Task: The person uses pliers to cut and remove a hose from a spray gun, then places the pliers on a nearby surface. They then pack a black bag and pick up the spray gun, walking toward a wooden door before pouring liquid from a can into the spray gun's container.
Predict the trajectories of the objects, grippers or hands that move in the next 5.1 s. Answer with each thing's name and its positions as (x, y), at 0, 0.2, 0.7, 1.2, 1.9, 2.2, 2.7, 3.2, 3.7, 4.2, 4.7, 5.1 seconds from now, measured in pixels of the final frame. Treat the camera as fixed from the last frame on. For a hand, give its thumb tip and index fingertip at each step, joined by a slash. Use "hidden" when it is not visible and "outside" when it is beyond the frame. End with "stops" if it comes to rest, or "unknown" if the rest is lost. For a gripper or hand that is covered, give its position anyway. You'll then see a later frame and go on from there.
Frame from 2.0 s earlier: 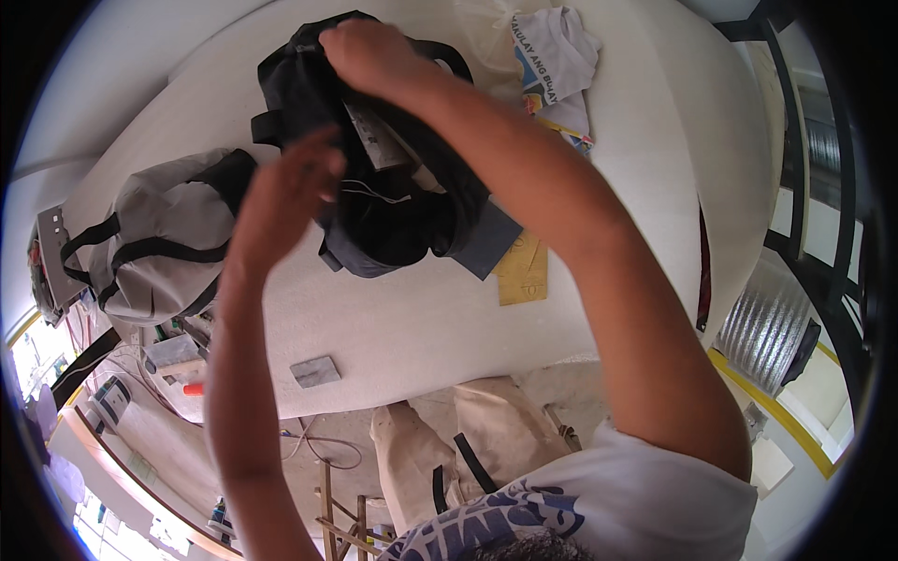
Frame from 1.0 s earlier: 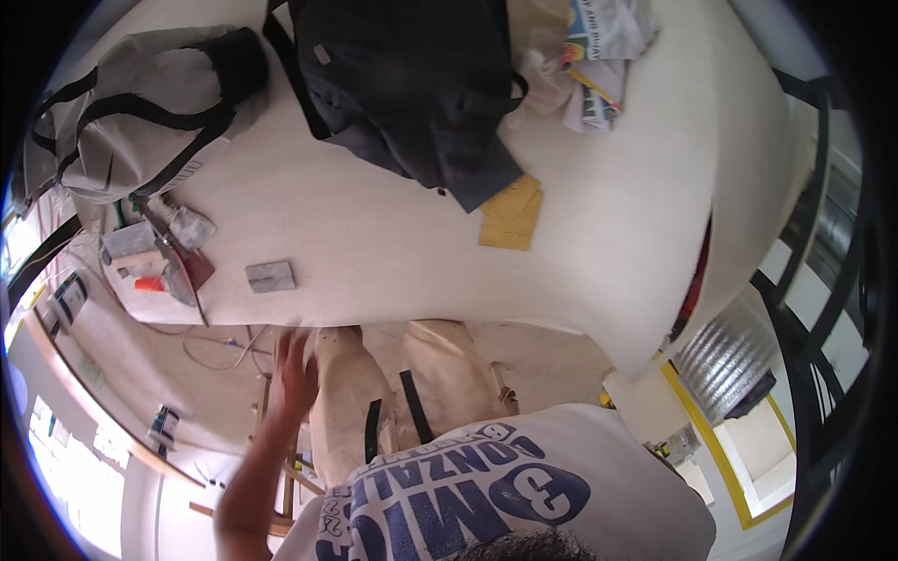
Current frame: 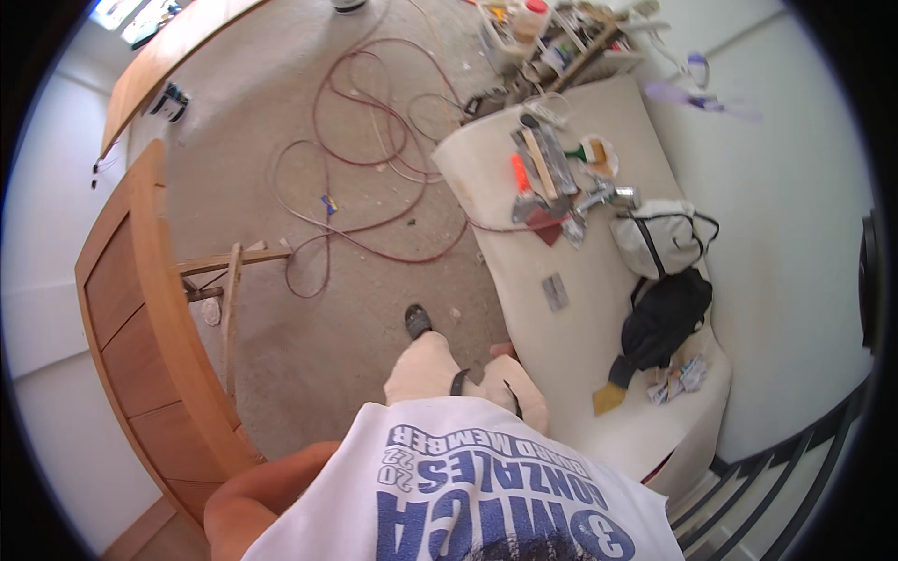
spray gun with metal cup: (600, 201) (600, 201) (600, 201) (600, 201) (603, 197) (608, 185) (391, 206) (276, 312) (264, 305) (291, 272) (265, 317) (267, 316)
round spray cup lid: (636, 198) (636, 198) (636, 198) (636, 198) (636, 189) (645, 171) (389, 137) (241, 254) (230, 233) (268, 182) (224, 245) (228, 245)
long red air hose: (368, 175) (368, 175) (368, 175) (368, 175) (404, 131) (414, 121) (323, 142) (228, 280) (221, 294) (244, 285) (240, 310) (242, 310)
left hand: (324, 434)/(329, 425) (351, 437)/(358, 429) (351, 444)/(359, 439) (338, 429)/(347, 431) (351, 412)/(357, 410) (365, 368)/(368, 371) (343, 230)/(377, 229) (272, 294)/(281, 290) (259, 281)/(277, 278) (237, 478)/(234, 490) (254, 502)/(257, 509) (257, 500)/(259, 508)

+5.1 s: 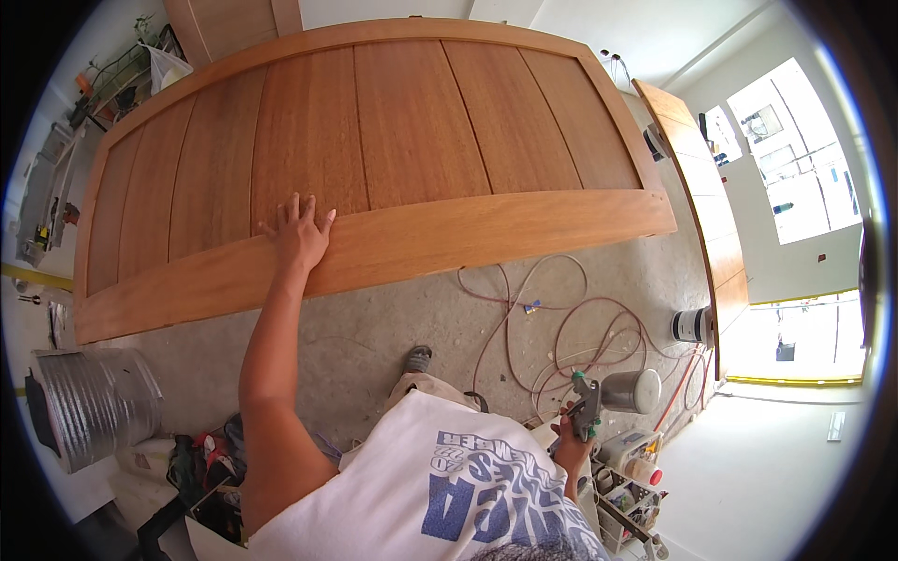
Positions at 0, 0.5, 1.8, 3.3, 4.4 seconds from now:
spray gun with metal cup: (598, 400) (593, 407) (722, 388) (750, 225) (699, 105)
round spray cup lid: (647, 391) (643, 399) (749, 386) (756, 208) (703, 89)
long red air hose: (572, 332) (575, 349) (633, 351) (666, 300) (669, 211)
left hand: (329, 212)/(306, 197) (330, 209)/(310, 193) (667, 366)/(668, 365) (742, 236)/(746, 230) (684, 156)/(681, 154)
right hand: (565, 416)/(574, 405) (557, 423)/(567, 411) (690, 387)/(691, 384) (729, 244)/(724, 240) (689, 122)/(685, 122)

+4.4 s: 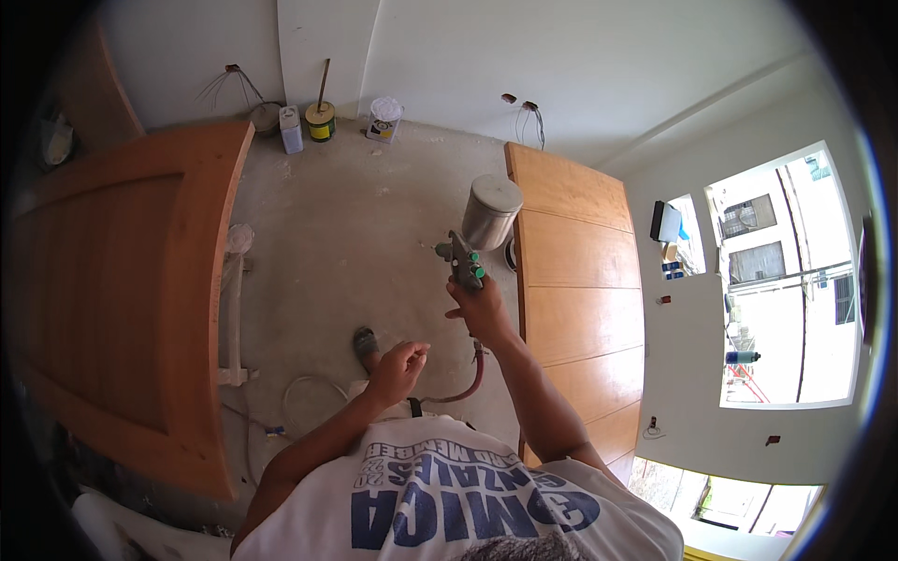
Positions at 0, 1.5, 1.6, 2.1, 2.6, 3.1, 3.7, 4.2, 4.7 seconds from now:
spray gun with metal cup: (473, 247) (326, 97) (328, 102) (333, 153) (316, 145) (311, 143) (311, 136) (275, 151) (278, 153)
round spray cup lid: (497, 194) (342, 94) (341, 98) (341, 118) (324, 120) (326, 110) stops
white cloth cover: (386, 108) (386, 108) (386, 108) (386, 108) (386, 108) (386, 108) (384, 110) (300, 108) (287, 117)
long red air hose: (456, 393) (346, 125) (343, 130) (306, 185) (299, 216) (304, 195) (309, 175) (299, 187) (298, 188)
left hand: (422, 356)/(424, 345) (327, 100)/(314, 99) (329, 103)/(317, 104) (335, 155)/(325, 156) (318, 150)/(310, 150) (310, 152)/(303, 150) (313, 143)/(312, 152) (283, 155)/(285, 164) (286, 158)/(287, 168)
right hand: (448, 284)/(454, 277) (388, 153)/(389, 156) (379, 153)/(380, 156) (345, 125)/(335, 117) (329, 129)/(319, 121) (326, 117)/(330, 104) (391, 113)/(391, 109) (307, 106)/(304, 103) (334, 122)/(327, 121)

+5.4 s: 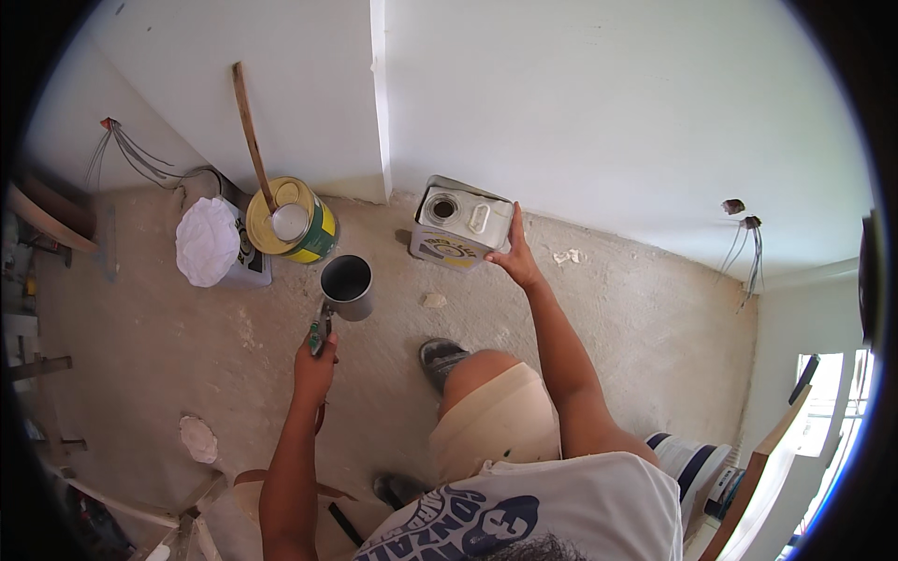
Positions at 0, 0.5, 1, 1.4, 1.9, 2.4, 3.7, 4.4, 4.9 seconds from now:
spray gun with metal cup: (331, 309) (326, 296) (334, 315) (327, 316) (304, 318) (299, 322) (316, 322) (320, 320) (322, 318)
rectangular metal can with open spout: (460, 224) (445, 224) (463, 226) (472, 206) (439, 214) (435, 227) (439, 233) (443, 236) (447, 234)
left hand: (336, 334)/(332, 345) (330, 322)/(319, 320) (325, 349)/(311, 325) (314, 351)/(300, 324) (294, 353)/(278, 325) (290, 355)/(274, 327) (305, 355)/(289, 327) (309, 353)/(294, 326) (313, 349)/(298, 322)
right hand: (480, 260)/(518, 203) (451, 254)/(493, 198) (473, 274)/(513, 181) (479, 279)/(526, 174) (460, 300)/(446, 198) (461, 307)/(427, 227) (465, 310)/(435, 240) (472, 306)/(442, 239) (475, 308)/(445, 237)

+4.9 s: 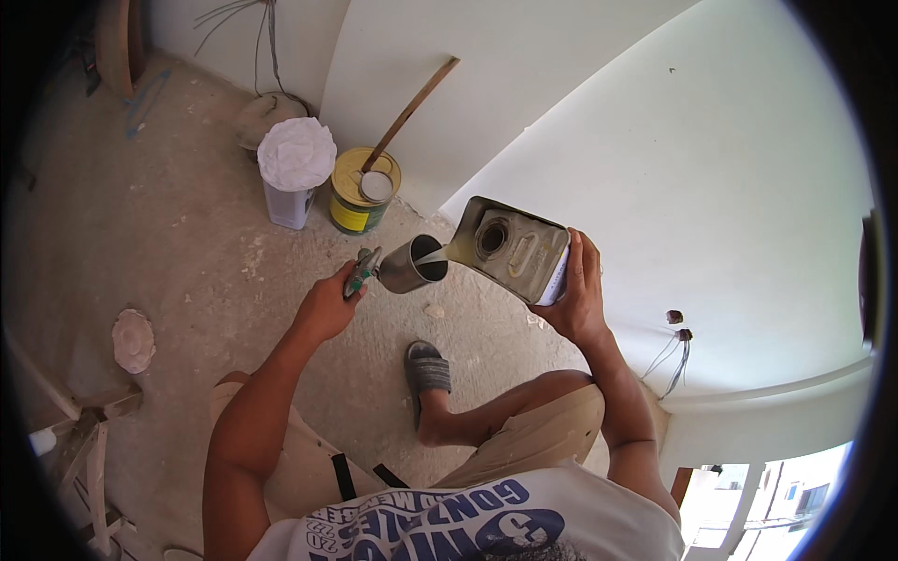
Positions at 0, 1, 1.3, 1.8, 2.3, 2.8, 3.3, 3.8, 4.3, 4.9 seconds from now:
spray gun with metal cup: (383, 268) (394, 269) (398, 269) (399, 256) (346, 272) (315, 268) (304, 258) (309, 243) (331, 242) (341, 241)
round spray cup lid: (375, 185) (375, 185) (375, 185) (375, 185) (375, 185) (375, 185) (375, 185) (375, 181) (392, 192) (376, 208)
rectangular metal can with open spout: (511, 250) (516, 252) (517, 252) (520, 247) (481, 249) (477, 233) (463, 248) stops

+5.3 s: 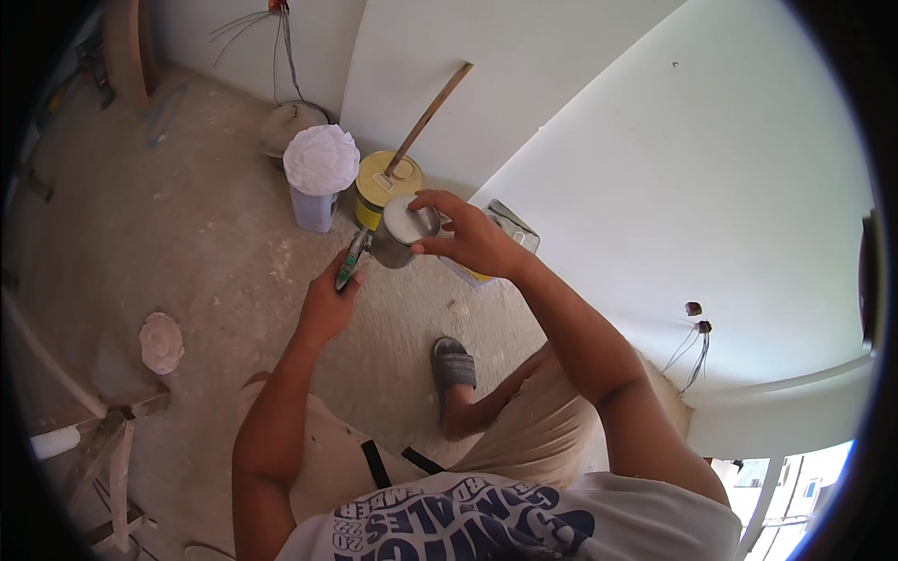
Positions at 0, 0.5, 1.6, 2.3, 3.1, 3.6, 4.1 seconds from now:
spray gun with metal cup: (375, 245) (320, 245) (429, 297) hidden hidden hidden hidden
round spray cup lid: (411, 219) (365, 201) (428, 186) hidden hidden hidden hidden
left hand: (362, 275)/(348, 253) (326, 270)/(318, 280) (525, 398)/(429, 381) unknown
right hand: (417, 251)/(416, 209) (362, 231)/(365, 187) (663, 508)/(626, 489) unknown

